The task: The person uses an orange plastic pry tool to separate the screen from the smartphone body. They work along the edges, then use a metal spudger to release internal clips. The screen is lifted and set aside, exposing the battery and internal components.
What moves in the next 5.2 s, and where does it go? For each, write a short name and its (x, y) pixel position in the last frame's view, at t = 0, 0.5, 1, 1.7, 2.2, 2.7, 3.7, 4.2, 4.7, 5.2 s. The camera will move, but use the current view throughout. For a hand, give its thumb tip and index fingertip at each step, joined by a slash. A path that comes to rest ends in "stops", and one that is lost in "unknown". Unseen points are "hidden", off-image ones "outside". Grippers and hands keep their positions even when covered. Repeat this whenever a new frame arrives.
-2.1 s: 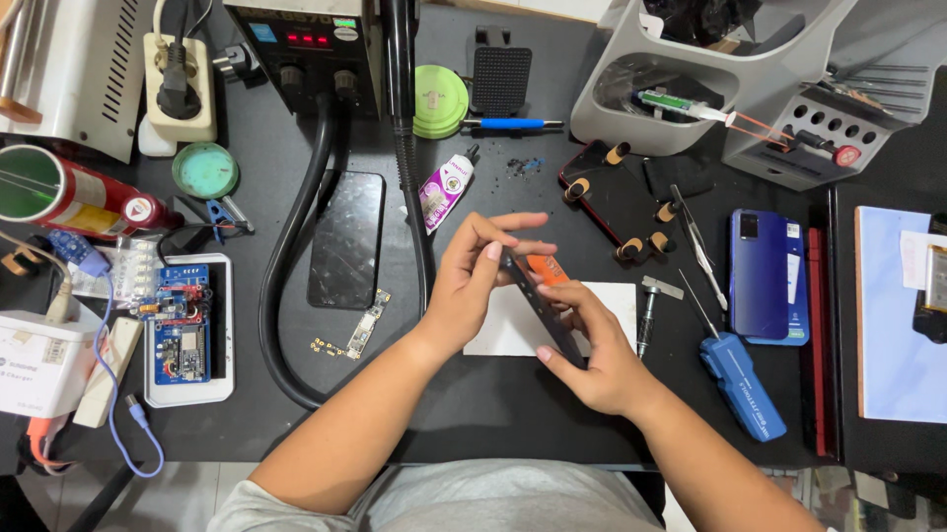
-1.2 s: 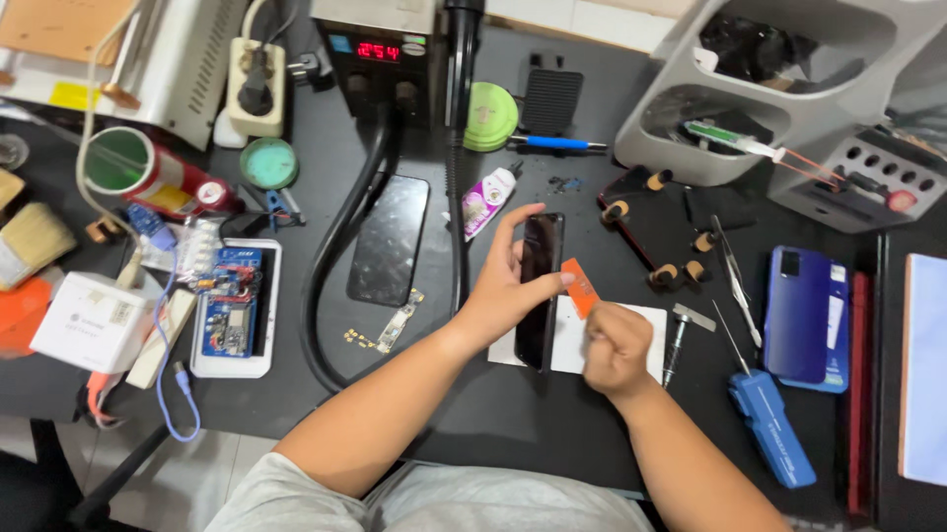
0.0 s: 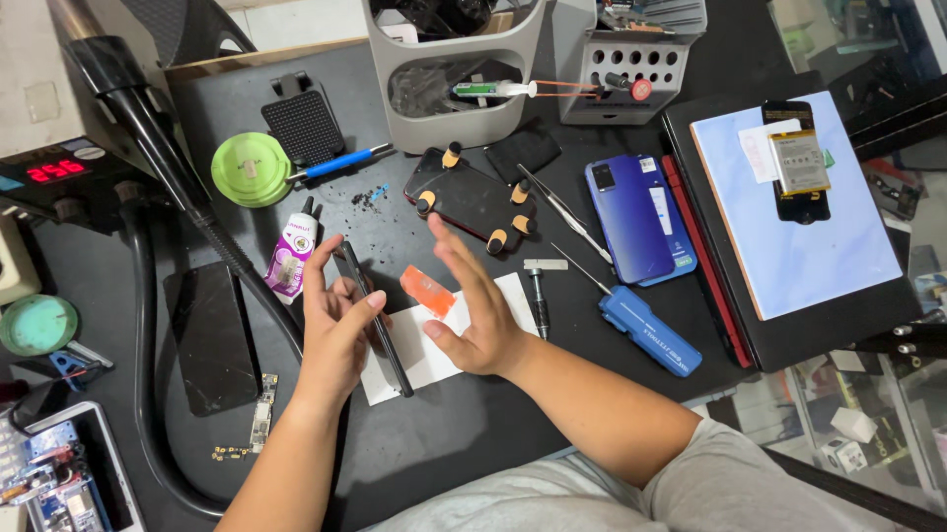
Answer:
black smartphone: (374, 319) (372, 322) (369, 325) (368, 324) (365, 326) (289, 389) outside outside outside outside
left hand: (379, 299)/(337, 240) (375, 303)/(336, 244) (371, 305)/(330, 249) (372, 304)/(330, 246) (368, 305)/(325, 248) (313, 368)/(219, 302) outside outside outside outside
right hand: (426, 324)/(438, 247) (423, 330)/(421, 297) (582, 288)/(585, 282) (583, 261)/(590, 253) (526, 266)/(529, 257) (399, 335)/(387, 311) (125, 479)/(95, 473) (105, 504)/(73, 499) (170, 451)/(151, 445) (270, 402)/(255, 392)

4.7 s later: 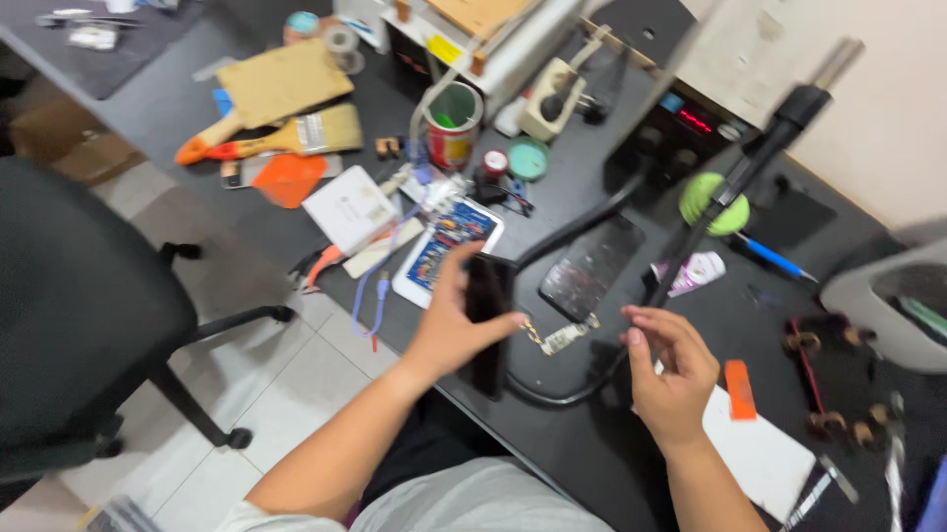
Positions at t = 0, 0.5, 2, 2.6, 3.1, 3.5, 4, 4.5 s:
black smartphone: (487, 325) (465, 316) (692, 470) (656, 459) (727, 454) (710, 438) stops
small flat metal blade: (839, 479) (839, 479) (839, 479) (839, 479) (839, 479) (821, 486) (873, 498) (866, 496)
white rectangular card: (740, 448) (740, 448) (720, 476) (729, 469) stops
left hand: (521, 322)/(484, 245) (496, 307)/(453, 233) (715, 487)/(725, 394) (690, 475)/(698, 387) (761, 461)/(762, 381) (745, 438)/(742, 372) (742, 433)/(736, 367) (743, 435)/(735, 366)
right hand: (636, 331)/(637, 318) (720, 375)/(729, 363) outside/(796, 504) outside (864, 529)/outside (865, 529)/(871, 527) (911, 521)/(916, 516) outside/(917, 529)

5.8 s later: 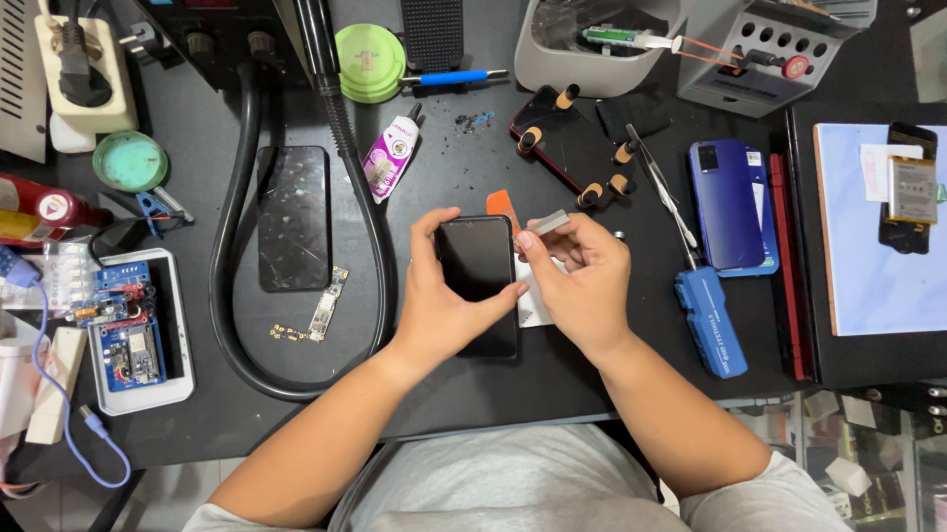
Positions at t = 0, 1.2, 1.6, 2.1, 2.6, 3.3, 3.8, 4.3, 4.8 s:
left hand: (518, 287)/(456, 209) (522, 286)/(469, 210) (522, 304)/(473, 215) (524, 285)/(473, 209) stops
right hand: (526, 239)/(531, 230) (528, 226)/(536, 225) (537, 242)/(540, 236) (533, 219)/(541, 221) (540, 219)/(548, 219) (534, 221)/(533, 196) (540, 232)/(553, 214) (544, 236)/(555, 189) (553, 234)/(533, 223)

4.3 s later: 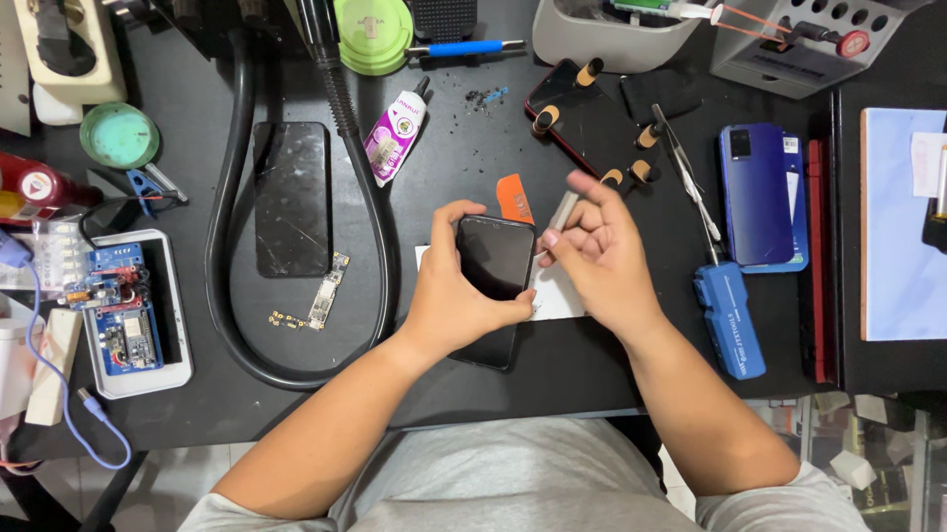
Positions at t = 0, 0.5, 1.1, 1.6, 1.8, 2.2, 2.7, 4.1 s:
black smartphone: (491, 293) (481, 300) (484, 290) (487, 287) (487, 285) (484, 277) stops
small flat metal blade: (562, 211) (569, 219) (552, 222) (538, 240) (538, 239) (533, 225) (534, 217) (526, 220)
left hand: (531, 297)/(483, 207) (510, 307)/(481, 204) (520, 300)/(472, 202) (525, 295)/(474, 202) (524, 292)/(474, 199) (524, 273)/(465, 194) (527, 269)/(469, 194) (525, 266)/(460, 192)
right hand: (555, 236)/(569, 184) (565, 237)/(544, 222) (552, 231)/(546, 230) (544, 252)/(538, 247) (544, 249)/(539, 245) (537, 235)/(537, 235) (536, 221)/(529, 222) (526, 222)/(522, 223)

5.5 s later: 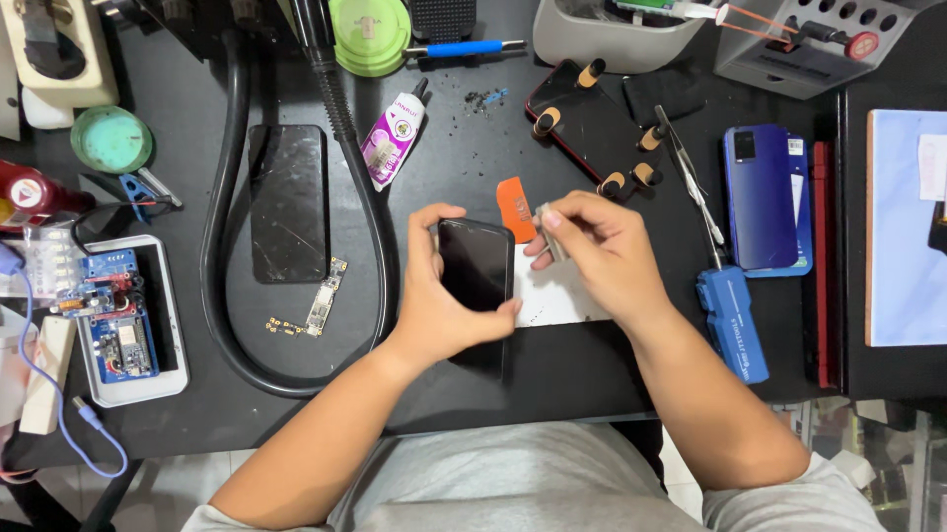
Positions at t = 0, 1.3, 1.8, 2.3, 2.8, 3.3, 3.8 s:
black smartphone: (476, 296) (446, 336) (448, 338) (447, 338) (448, 333) (453, 339) (468, 299)
small flat metal blade: (550, 235) (482, 264) (479, 269) (479, 269) (486, 267) (486, 268) (678, 221)
left hand: (516, 305)/(462, 213) (452, 265)/(507, 274) (455, 265)/(499, 279) (454, 261)/(497, 280) (451, 262)/(490, 286) (456, 263)/(497, 278) (441, 225)/(444, 230)
right hand: (547, 215)/(534, 225) (494, 269)/(489, 261) (493, 275)/(484, 268) (492, 275)/(484, 268) (501, 268)/(489, 262) (504, 268)/(499, 257) (669, 211)/(681, 203)

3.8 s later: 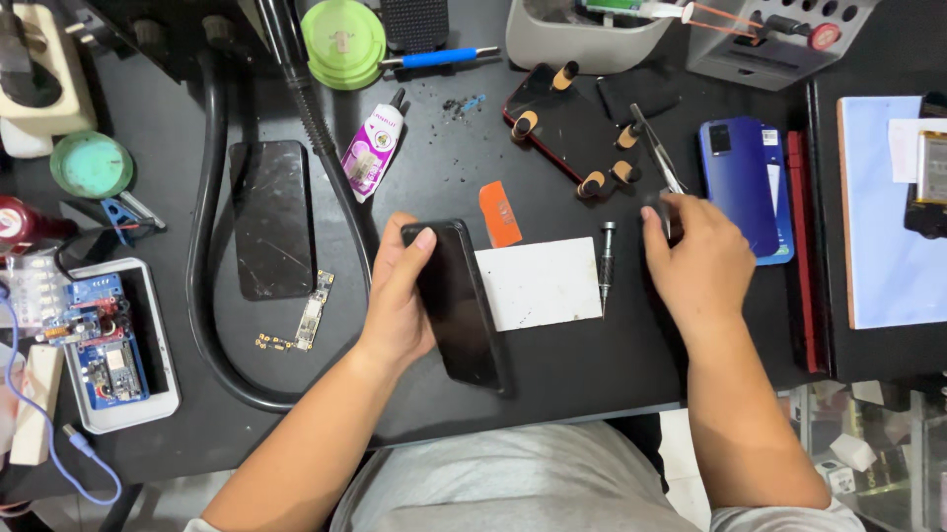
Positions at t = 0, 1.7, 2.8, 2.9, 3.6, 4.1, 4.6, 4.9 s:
black smartphone: (456, 304) (457, 306) (466, 259) (454, 259) (402, 255) (413, 265) (519, 281) (456, 297)
small flat metal blade: (661, 216) (631, 197) stops
left hand: (425, 232)/(429, 237) (432, 242)/(423, 225) (471, 254)/(464, 211) (464, 256)/(454, 208) (397, 239)/(414, 245) (386, 240)/(428, 240) (528, 327)/(460, 229) (491, 326)/(435, 238)
right hand: (651, 206)/(662, 198) (564, 499)/(573, 495) (528, 233)/(542, 206) (512, 231)/(533, 189) (459, 358)/(436, 304) (456, 346)/(449, 297) (580, 297)/(551, 262) (507, 250)/(524, 193)

